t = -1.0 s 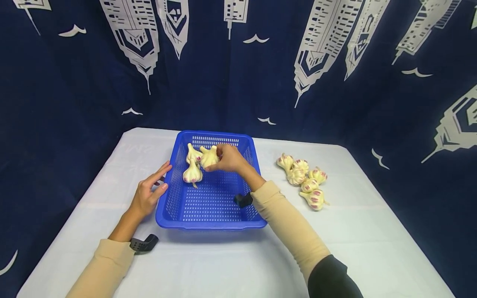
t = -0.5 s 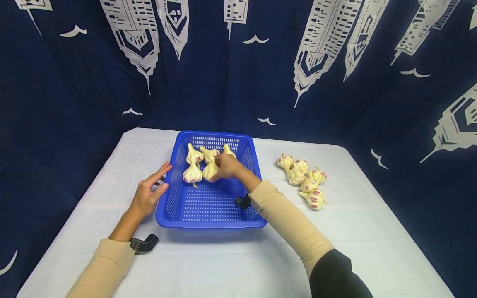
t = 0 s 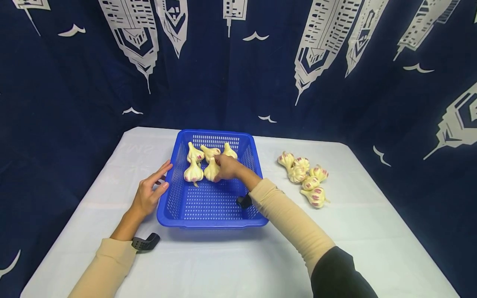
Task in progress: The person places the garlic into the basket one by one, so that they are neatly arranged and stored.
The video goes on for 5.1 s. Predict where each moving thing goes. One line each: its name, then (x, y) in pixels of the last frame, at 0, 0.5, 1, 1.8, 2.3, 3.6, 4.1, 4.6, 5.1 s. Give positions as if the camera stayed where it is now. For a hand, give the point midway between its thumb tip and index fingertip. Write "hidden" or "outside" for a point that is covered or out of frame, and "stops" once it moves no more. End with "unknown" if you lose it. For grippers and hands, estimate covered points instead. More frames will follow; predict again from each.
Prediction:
right hand: (218, 172) (217, 168) (221, 171) (222, 165) (223, 159) (237, 150) (260, 144) (281, 146) (296, 147)

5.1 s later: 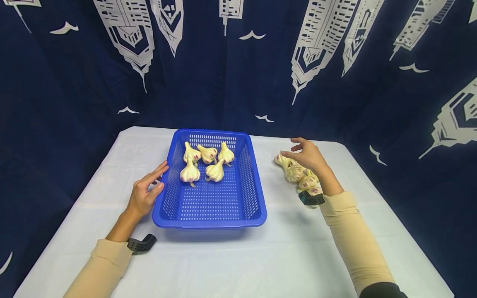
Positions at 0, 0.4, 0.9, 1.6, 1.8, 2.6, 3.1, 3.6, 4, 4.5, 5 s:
white garlic bulb with purple streaks: (294, 173) (294, 173) (294, 173) (289, 173) (288, 173) (289, 167) (288, 164) (284, 160) (280, 157) (274, 154) (266, 151)
right hand: (293, 147) (301, 153) (299, 164) (296, 172) (296, 172) (295, 167) (290, 163) (285, 159) (281, 158) (275, 155) (269, 150)

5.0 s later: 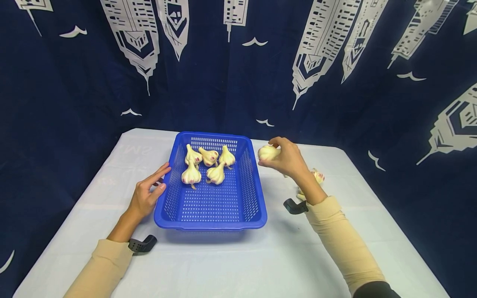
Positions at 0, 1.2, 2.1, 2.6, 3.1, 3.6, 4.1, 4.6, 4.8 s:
white garlic bulb with purple streaks: (268, 154) (251, 151) (238, 154) (234, 157) (231, 160) (230, 165) (231, 168) stops
right hand: (269, 153) (254, 153) (241, 154) (240, 158) (237, 161) (236, 165) (237, 168) stops

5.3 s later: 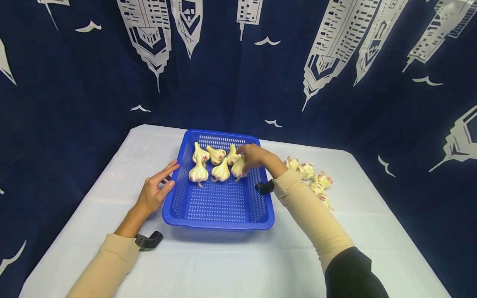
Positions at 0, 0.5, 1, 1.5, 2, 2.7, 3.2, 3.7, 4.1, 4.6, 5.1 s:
right hand: (245, 164) (247, 160) (248, 158) (250, 157) (253, 155) (267, 152) (277, 149) (290, 152) (294, 154) stops

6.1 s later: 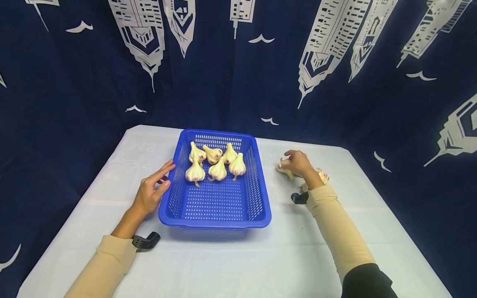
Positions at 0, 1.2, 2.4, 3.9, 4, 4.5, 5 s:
white garlic bulb with purple streaks: (285, 166) (283, 167) (281, 160) (276, 157) (276, 157) (277, 154) (272, 148)
right hand: (288, 160) (287, 163) (284, 159) (279, 157) (278, 157) (279, 153) (274, 146)

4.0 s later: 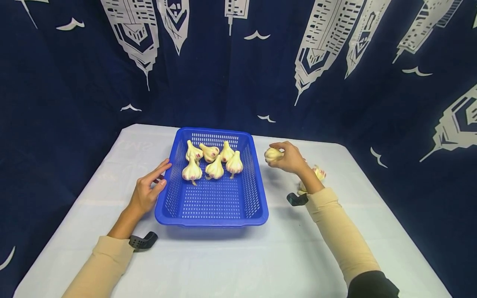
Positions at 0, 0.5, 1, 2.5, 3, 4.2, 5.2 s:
white garlic bulb with purple streaks: (273, 155) (273, 151) (269, 146) (231, 148) (215, 151) (196, 165) (194, 185)
right hand: (275, 155) (276, 151) (271, 144) (234, 148) (219, 152) (198, 165) (197, 185)

